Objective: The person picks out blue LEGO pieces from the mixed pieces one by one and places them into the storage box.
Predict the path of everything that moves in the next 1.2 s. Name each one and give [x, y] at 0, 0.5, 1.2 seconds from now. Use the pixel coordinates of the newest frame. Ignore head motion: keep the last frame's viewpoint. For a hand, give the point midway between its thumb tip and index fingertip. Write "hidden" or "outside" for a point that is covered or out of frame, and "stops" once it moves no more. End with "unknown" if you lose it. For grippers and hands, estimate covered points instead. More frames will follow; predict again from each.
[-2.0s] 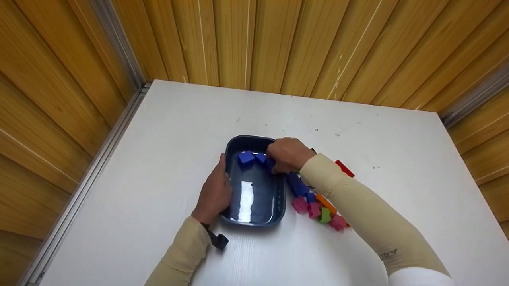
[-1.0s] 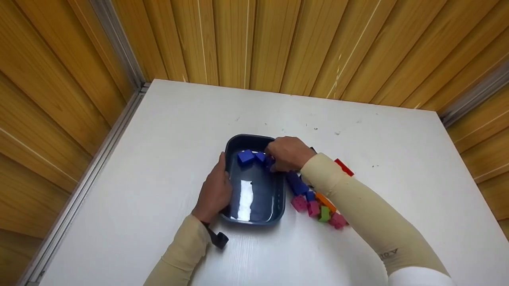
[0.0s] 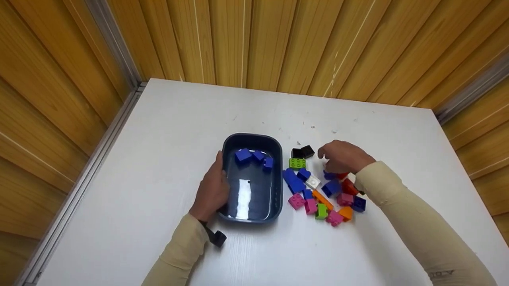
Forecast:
right hand: [325, 167] [306, 173] [299, 182]

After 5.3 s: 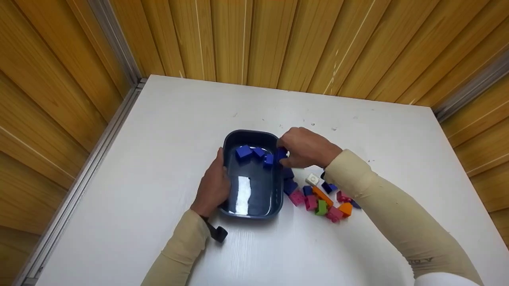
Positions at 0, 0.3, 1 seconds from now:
small blue LEGO brick: [281, 154] [277, 153] [270, 153]
right hand: [284, 161] [280, 160] [272, 159]

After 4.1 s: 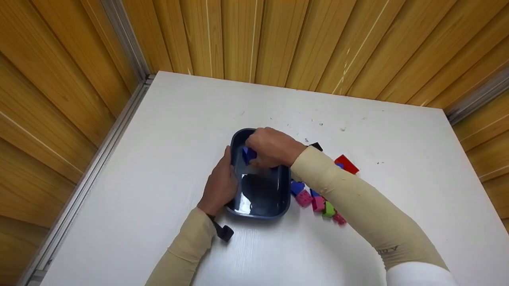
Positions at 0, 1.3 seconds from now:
small blue LEGO brick: [251, 155] [245, 165]
right hand: [256, 161] [251, 171]

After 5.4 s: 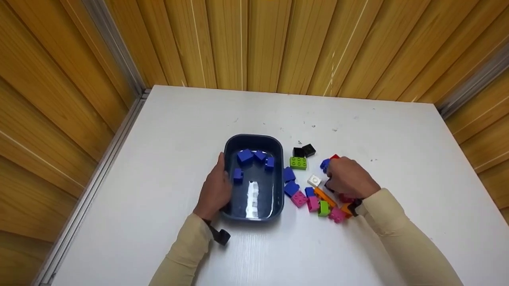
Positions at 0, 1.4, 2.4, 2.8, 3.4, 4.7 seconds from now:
larger blue LEGO brick: [330, 186] [336, 180] [335, 177] [328, 174] [319, 171] [307, 169]
right hand: [334, 189] [338, 181] [339, 178] [332, 176] [325, 173] [313, 170]

